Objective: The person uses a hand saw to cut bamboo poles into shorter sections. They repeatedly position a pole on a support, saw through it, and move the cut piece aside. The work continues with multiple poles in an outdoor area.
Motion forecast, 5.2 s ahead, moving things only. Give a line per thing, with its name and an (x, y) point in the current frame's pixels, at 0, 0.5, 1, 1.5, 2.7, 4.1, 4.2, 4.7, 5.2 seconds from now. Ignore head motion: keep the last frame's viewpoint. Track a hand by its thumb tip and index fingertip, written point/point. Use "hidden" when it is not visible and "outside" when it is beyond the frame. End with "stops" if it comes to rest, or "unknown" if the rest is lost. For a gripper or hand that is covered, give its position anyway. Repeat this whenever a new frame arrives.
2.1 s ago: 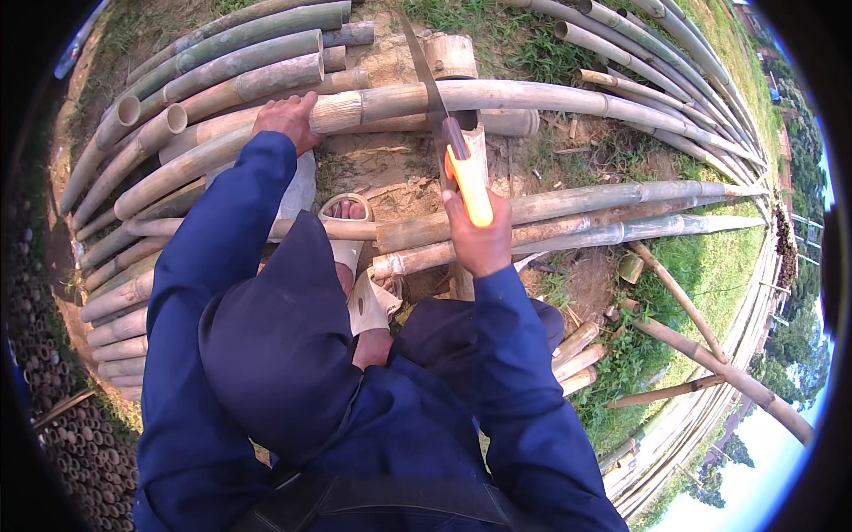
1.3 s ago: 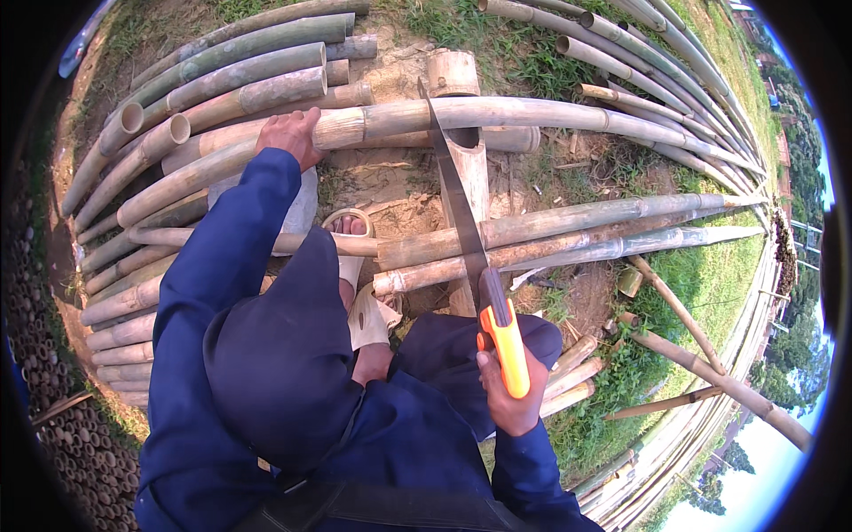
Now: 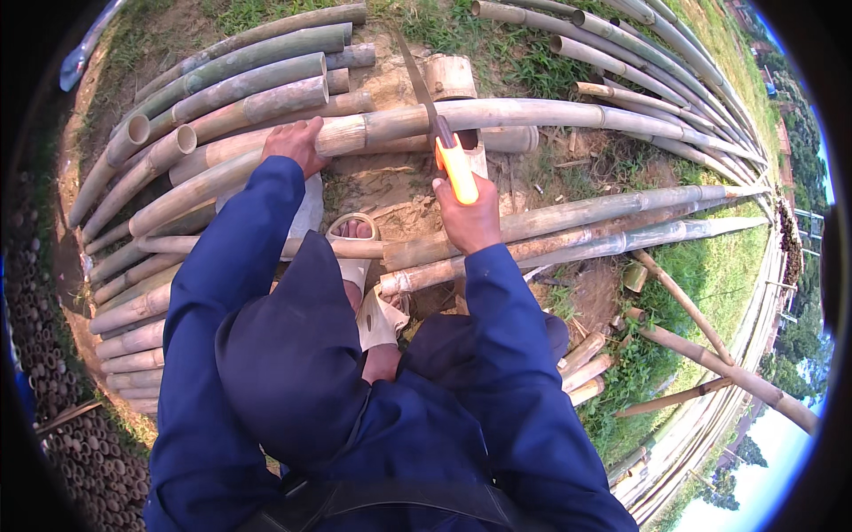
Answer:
hand saw with orange handle: (439, 126) (441, 154) (457, 205) (467, 215) (428, 113) (426, 116) (432, 138) (454, 215) (453, 205)
long pale bamboo pole: (570, 114) (563, 111) (564, 109) (566, 111) (564, 111) (552, 107) (547, 106) (555, 110) (536, 89)
right hand: (438, 193)/(445, 202) (447, 222)/(452, 229) (465, 271)/(470, 267) (473, 283)/(476, 280) (431, 172)/(435, 174) (432, 180)/(435, 183) (441, 201)/(443, 200) (453, 265)/(456, 259) (464, 280)/(468, 273)

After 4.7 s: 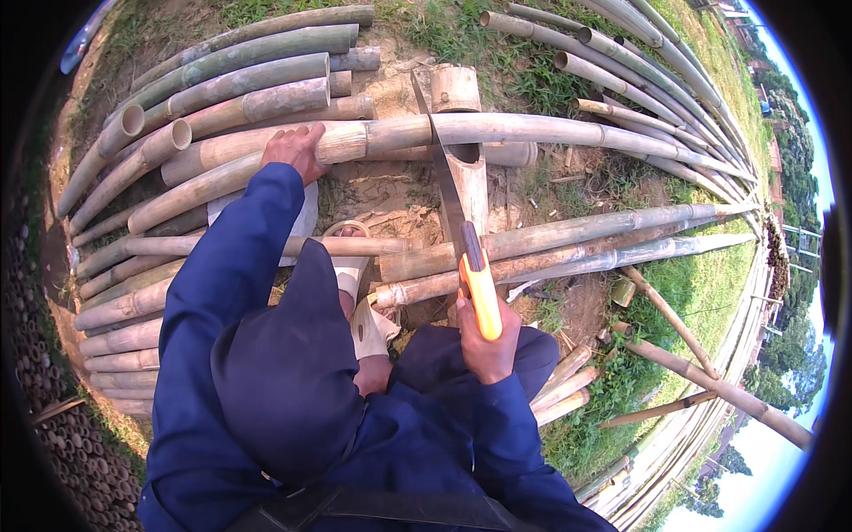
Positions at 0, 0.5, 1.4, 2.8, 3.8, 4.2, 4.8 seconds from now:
hand saw with orange handle: (462, 229) (463, 220) (545, 259) (639, 317) (649, 360) (649, 355) (650, 310)
short pale bamboo section: (253, 165) (250, 168) (142, 331) hidden hidden hidden hidden
long pale bamboo pole: (567, 130) (544, 104) (544, 104) (544, 104) (622, 144) (515, 125) (409, 130)
left hand: (322, 159)/(316, 129) (323, 172)/(317, 140) (153, 343)/(143, 313) (420, 116)/(421, 92) (502, 163)/(502, 130) (290, 186)/(292, 144) (164, 214)/(159, 180)
right hand: (457, 280)/(460, 273) (469, 296)/(472, 289) (565, 336)/(563, 357) (598, 373)/(595, 377) (603, 403)/(597, 410) (608, 400)/(606, 407) (613, 376)/(603, 385)

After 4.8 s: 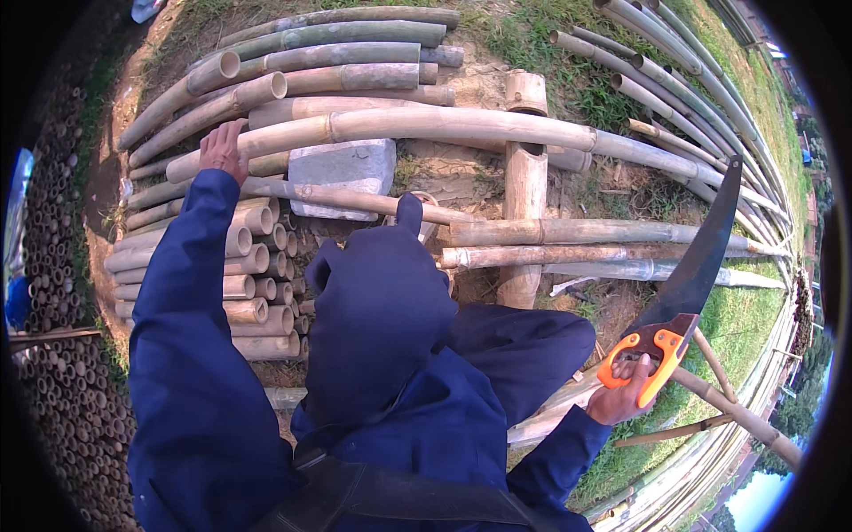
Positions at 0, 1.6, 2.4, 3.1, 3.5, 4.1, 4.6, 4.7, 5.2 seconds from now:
hand saw with orange handle: (682, 295) (667, 290) (585, 224) (519, 168) (513, 168) (504, 134) (501, 113) (500, 123) (502, 121)
long pale bamboo pole: (479, 124) (514, 126) (514, 126) (514, 126) (514, 126) (548, 126) stops
thin bamboo measuring stick: (300, 192) (238, 135) (284, 118) (298, 124) (304, 125) (306, 129) stops
left hand: (239, 157)/(243, 123) (347, 148)/(328, 119) (375, 121)/(358, 102) (391, 132)/(379, 87) (439, 139)/(430, 85) (434, 139)/(427, 107) (435, 138)/(424, 113) stops
right hand: (646, 357)/(637, 366) (645, 352)/(632, 367) (575, 315)/(574, 326) (509, 237)/(513, 232) (504, 238)/(508, 234) (495, 204)/(498, 211) (492, 179)/(496, 190) (491, 194)/(494, 204) (491, 184)/(493, 189)

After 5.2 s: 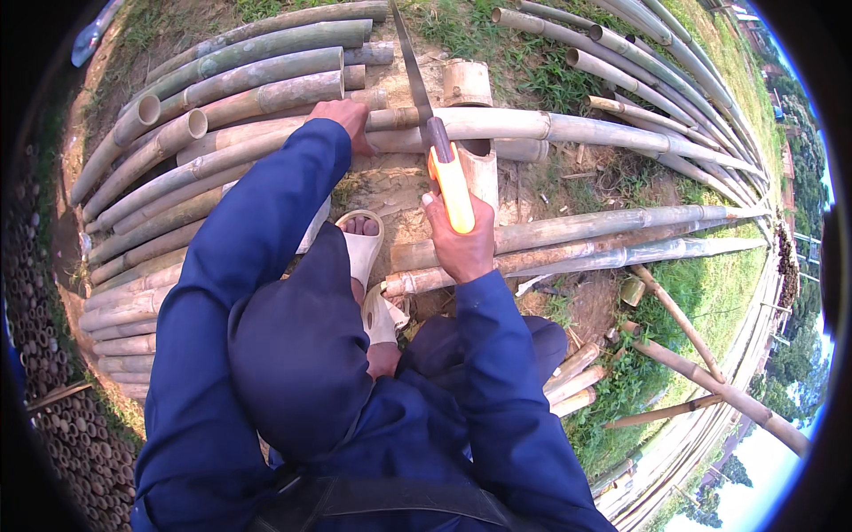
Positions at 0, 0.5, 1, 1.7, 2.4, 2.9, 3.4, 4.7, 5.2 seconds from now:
hand saw with orange handle: (431, 129) (430, 130) (439, 181) (433, 146) (444, 246) (439, 208) (434, 171) (430, 140) (433, 143)
long pale bamboo pole: (495, 122) (493, 122) (478, 119) (487, 120) (475, 118) (477, 120) (480, 124) (454, 141) (454, 141)
thin bamboo measuring stick: (250, 148) (251, 146) (244, 153) (247, 146) (247, 149) (242, 151) (241, 148) (242, 144) (219, 230)
left hand: (367, 153)/(350, 129) (366, 150)/(348, 127) (367, 150)/(349, 130) (367, 149)/(348, 128) (364, 147)/(345, 124) (366, 146)/(347, 123) (367, 151)/(350, 123) (356, 127)/(350, 106) (339, 195)/(340, 182)
right hand: (425, 205)/(429, 209) (425, 214)/(431, 226) (437, 266)/(441, 264) (426, 228)/(432, 238) (435, 318)/(441, 308) (430, 284)/(436, 282) (429, 256)/(435, 258) (427, 214)/(432, 215) (432, 215)/(438, 221)

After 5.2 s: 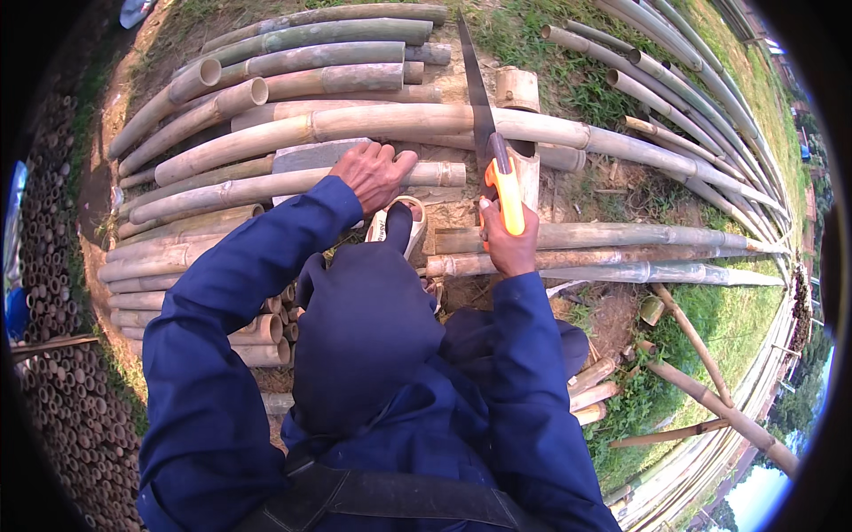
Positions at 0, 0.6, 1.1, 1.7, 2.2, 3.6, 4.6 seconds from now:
hand saw with orange handle: (489, 140) (487, 137) (487, 163) (489, 183) (490, 163) (491, 180) (489, 166)
long pale bamboo pole: (513, 125) (513, 125) (535, 116) stops
left hand: (394, 176)/(397, 163) (423, 152)/(432, 118) (420, 138)/(416, 108) stops
right hand: (481, 205)/(485, 212) (477, 204)/(481, 212) (473, 238)/(478, 242) (478, 258)/(483, 259) (476, 240)/(480, 245) (482, 261)/(487, 262) (480, 247)/(485, 256)

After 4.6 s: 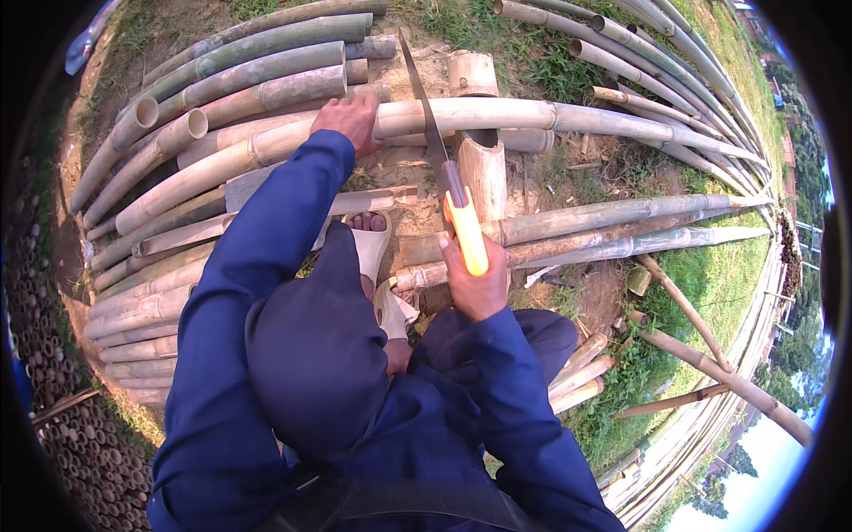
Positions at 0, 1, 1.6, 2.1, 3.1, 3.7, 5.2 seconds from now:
hand saw with orange handle: (445, 166) (449, 172) (451, 223) (453, 232) (447, 216) (468, 277) (460, 253)
right hand: (447, 257)/(454, 264) (450, 256)/(455, 265) (453, 303)/(457, 295) (453, 310)/(456, 301) (450, 292)/(455, 284) (464, 350)/(470, 331) (458, 323)/(466, 309)

